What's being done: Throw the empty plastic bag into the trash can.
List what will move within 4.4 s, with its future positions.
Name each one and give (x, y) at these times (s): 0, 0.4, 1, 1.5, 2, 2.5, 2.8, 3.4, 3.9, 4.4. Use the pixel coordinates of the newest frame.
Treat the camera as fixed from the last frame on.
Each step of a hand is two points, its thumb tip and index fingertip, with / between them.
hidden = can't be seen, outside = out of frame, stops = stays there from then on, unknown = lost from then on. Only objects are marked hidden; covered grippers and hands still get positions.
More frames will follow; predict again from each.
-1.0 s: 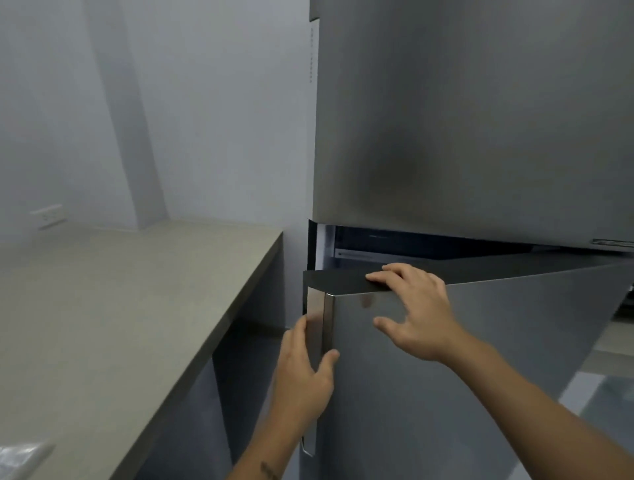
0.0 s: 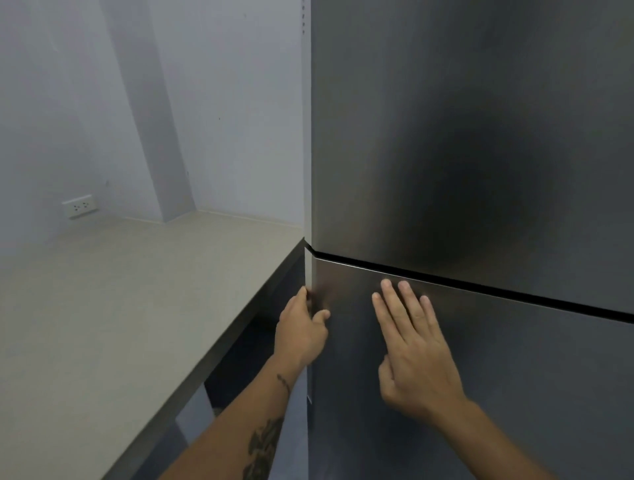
stainless steel lower refrigerator door: (475, 391) (407, 406) hidden hidden hidden hidden hidden hidden hidden hidden
left hand: (325, 310)/(315, 288) (201, 352)/(215, 341) outside outside outside outside outside unknown
right hand: (392, 365)/(382, 295) (276, 357)/(290, 306) outside outside outside outside outside outside outside outside

